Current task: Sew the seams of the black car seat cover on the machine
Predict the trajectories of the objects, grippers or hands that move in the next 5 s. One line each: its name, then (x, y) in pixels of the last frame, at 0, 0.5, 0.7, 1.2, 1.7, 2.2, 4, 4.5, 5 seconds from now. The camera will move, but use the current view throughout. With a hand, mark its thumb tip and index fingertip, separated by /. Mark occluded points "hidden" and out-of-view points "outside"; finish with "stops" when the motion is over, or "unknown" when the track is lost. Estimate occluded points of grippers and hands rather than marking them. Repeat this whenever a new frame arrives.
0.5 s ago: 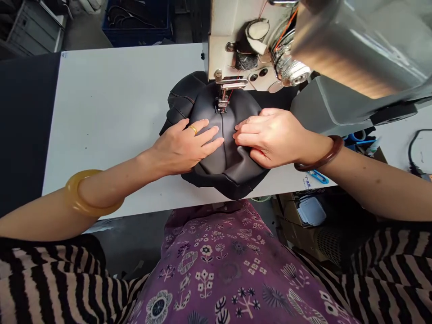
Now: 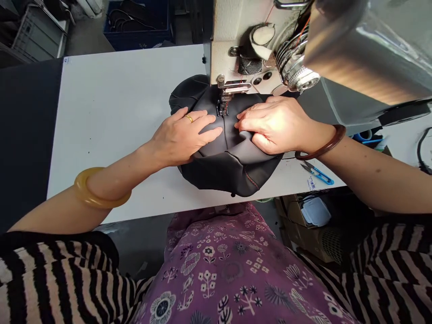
left hand: (200, 139)/(217, 132) (199, 134)/(214, 120) (206, 155)/(226, 142) (208, 152)/(213, 146) (203, 153)/(208, 150) (211, 134)/(206, 137) (215, 138)/(214, 130) unknown

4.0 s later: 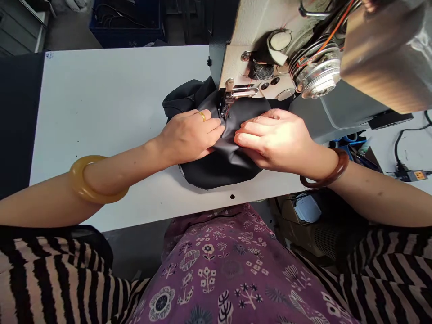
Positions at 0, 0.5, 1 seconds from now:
right hand: (244, 143)/(242, 144) (243, 144)/(238, 140) (245, 135)/(238, 131)

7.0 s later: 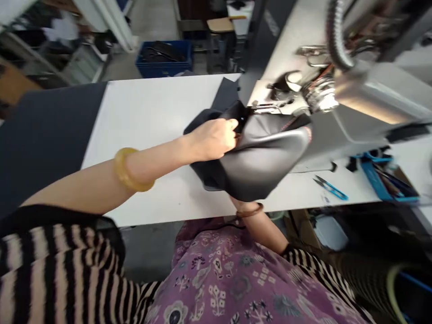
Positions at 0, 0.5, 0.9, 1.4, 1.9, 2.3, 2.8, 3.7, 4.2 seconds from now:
left hand: (226, 141)/(225, 148) (225, 141)/(223, 146) (233, 149)/(238, 142) (232, 149)/(239, 138) (233, 148)/(241, 138) (239, 145)/(242, 139) (232, 141)/(236, 142) (247, 139)/(245, 145) (206, 148)/(200, 158)

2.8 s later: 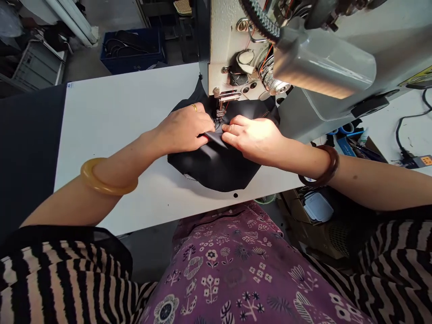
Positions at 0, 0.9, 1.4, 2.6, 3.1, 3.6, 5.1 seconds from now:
black car seat cover: (220, 142) (225, 136) (220, 140) (214, 127) (213, 126) stops
left hand: (205, 134)/(211, 135) (220, 131)/(221, 136) (185, 145)/(181, 156) (206, 131)/(206, 140) (212, 132)/(213, 138) (210, 133)/(214, 131) (217, 140)/(215, 130)
right hand: (236, 137)/(228, 140) (246, 128)/(226, 127) (242, 135)/(224, 130) (234, 130)/(225, 131) (234, 125)/(225, 125) (235, 134)/(222, 133) (234, 134)/(226, 132)

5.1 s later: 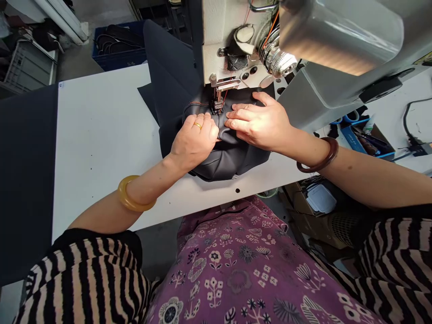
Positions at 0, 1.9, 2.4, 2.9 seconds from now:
left hand: (216, 134)/(214, 123) (218, 127)/(212, 118) (220, 126)/(212, 118) (218, 130)/(212, 116)
right hand: (233, 127)/(226, 126) (233, 116)/(230, 117) (232, 118)/(229, 117) (233, 123)/(230, 122)

